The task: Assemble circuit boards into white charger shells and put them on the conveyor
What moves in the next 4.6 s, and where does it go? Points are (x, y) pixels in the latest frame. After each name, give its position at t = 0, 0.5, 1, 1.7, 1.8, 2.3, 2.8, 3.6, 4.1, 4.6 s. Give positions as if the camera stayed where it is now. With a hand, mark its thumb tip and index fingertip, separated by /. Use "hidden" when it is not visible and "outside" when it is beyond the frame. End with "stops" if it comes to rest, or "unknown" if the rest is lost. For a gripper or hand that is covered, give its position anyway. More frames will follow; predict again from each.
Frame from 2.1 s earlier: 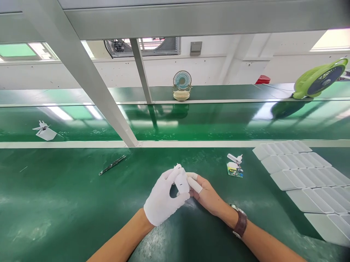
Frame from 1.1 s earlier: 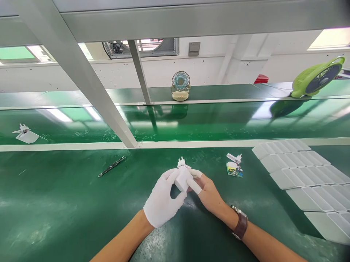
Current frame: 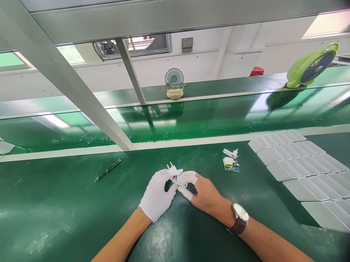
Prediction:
left hand: (173, 183)/(178, 174) (174, 183)/(177, 174) (174, 182)/(177, 172) (179, 192)/(175, 167) (179, 191)/(175, 169) (179, 190)/(177, 170) (179, 192)/(177, 170) (180, 193)/(176, 170) (163, 176)/(165, 166) (118, 174)/(117, 180)
right hand: (182, 187)/(179, 179) (183, 187)/(175, 177) (183, 188)/(175, 178) (187, 174)/(179, 173) (186, 175)/(178, 176) (185, 176)/(177, 180) (185, 176)/(178, 180) (184, 178)/(176, 174) (184, 182)/(183, 167) (188, 203)/(178, 196)

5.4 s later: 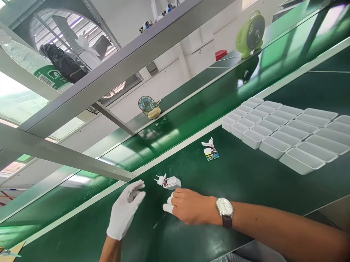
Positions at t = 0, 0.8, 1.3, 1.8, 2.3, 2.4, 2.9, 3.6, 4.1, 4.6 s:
white charger with plug cap: (171, 183) (155, 183) (157, 191) (161, 192) (163, 191) (162, 191) (158, 187) (166, 189) stops
black tweezers: (164, 216) (168, 210) (171, 190) (167, 200) (171, 202) (171, 202) (168, 202) (171, 195) (171, 195) (169, 190)
left hand: (145, 192)/(142, 182) (153, 175)/(155, 175) (149, 178)/(161, 179) (150, 178)/(163, 180) (151, 178)/(165, 180) (150, 178)/(163, 179) (144, 181)/(160, 177) (152, 180)/(168, 178) (152, 180)/(169, 178) (154, 179)/(170, 180)
right hand: (178, 213)/(178, 214) (171, 209)/(159, 208) (172, 195)/(167, 190) (171, 201)/(161, 204) (174, 202)/(163, 204) (175, 202)/(162, 203) (173, 201)/(161, 202) (176, 197)/(166, 198) (176, 197)/(167, 198) (174, 193)/(168, 195)

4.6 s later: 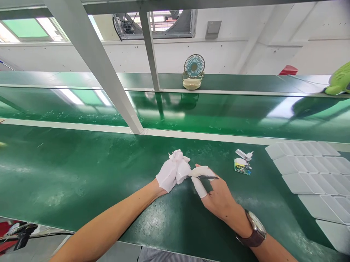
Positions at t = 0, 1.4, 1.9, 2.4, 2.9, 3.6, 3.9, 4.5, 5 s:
white charger with plug cap: (182, 170) (173, 160) (180, 163) (177, 162) (177, 162) (177, 162) (177, 162) (183, 168) (186, 169)
black tweezers: (202, 177) (207, 170) (207, 180) (192, 197) (110, 144) (104, 155) (106, 152) stops
left hand: (180, 151)/(189, 160) (165, 144)/(183, 153) (192, 162)/(188, 149) (183, 198)/(193, 186) (108, 145)/(105, 143) (100, 162)/(98, 166) (132, 163)/(130, 156) (179, 170)/(182, 157) (182, 169)/(184, 168)
right hand: (197, 178)/(189, 176) (199, 173)/(197, 165) (198, 180)/(193, 176) (188, 198)/(188, 193) (189, 205)/(186, 194) (189, 196)/(183, 189) (198, 183)/(193, 174) (197, 175)/(189, 164) (194, 174)/(186, 167)

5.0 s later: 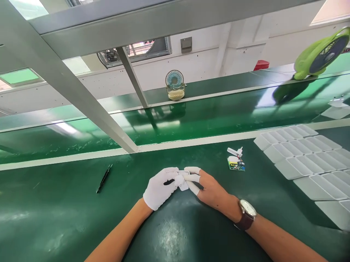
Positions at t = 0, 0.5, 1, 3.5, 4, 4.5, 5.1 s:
white charger with plug cap: (183, 180) (182, 178) (180, 181) hidden hidden hidden (57, 146)
white charger shell: (334, 215) (334, 215) (334, 215) (334, 215) (337, 205) (209, 150) (165, 168)
left hand: (178, 180)/(180, 179) (183, 191)/(178, 168) (184, 191)/(181, 172) unknown
right hand: (190, 183)/(181, 178) (188, 176)/(184, 174) (187, 178)/(181, 183) unknown

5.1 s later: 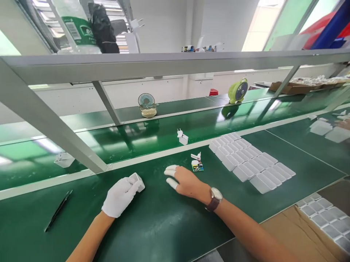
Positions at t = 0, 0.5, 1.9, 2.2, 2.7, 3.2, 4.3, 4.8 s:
white charger shell: (137, 183) (144, 186) (150, 186) (151, 190) (148, 190) (152, 193) (153, 197) (153, 197)
circuit board with white plug cap: (197, 164) (192, 167) (164, 182) (163, 182) (161, 183) (158, 187) (157, 191) (157, 191)
left hand: (138, 182)/(137, 191) (143, 193)/(131, 204) (147, 195)/(138, 173) (148, 198)/(140, 176) (145, 194)/(141, 174) (145, 193)/(146, 175) (147, 193)/(152, 177) (148, 194)/(152, 178)
right hand: (170, 181)/(165, 173) (193, 179)/(191, 166) (165, 191)/(160, 174) (166, 186)/(159, 172) (166, 188)/(156, 178) (164, 192)/(154, 178) (163, 196)/(153, 182) (163, 195)/(154, 181)

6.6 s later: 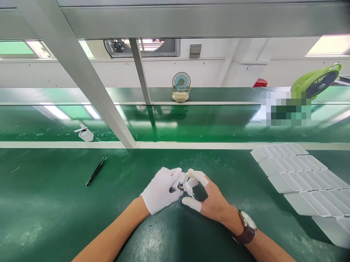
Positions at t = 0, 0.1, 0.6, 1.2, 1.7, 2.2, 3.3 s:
circuit board with white plug cap: (185, 184) (183, 181) (182, 177) (181, 175) (182, 175) (182, 172) (183, 172)
left hand: (179, 187)/(179, 186) (177, 186)/(180, 183) (177, 185)/(176, 164) (177, 178)/(178, 176) (178, 177)/(179, 177) (175, 180)/(173, 175) (179, 184)/(178, 188)
right hand: (187, 199)/(189, 172) (188, 201)/(189, 175) (190, 187)/(191, 169) (189, 189)/(180, 181) (190, 187)/(181, 180) (190, 186)/(181, 178) (193, 191)/(189, 194)

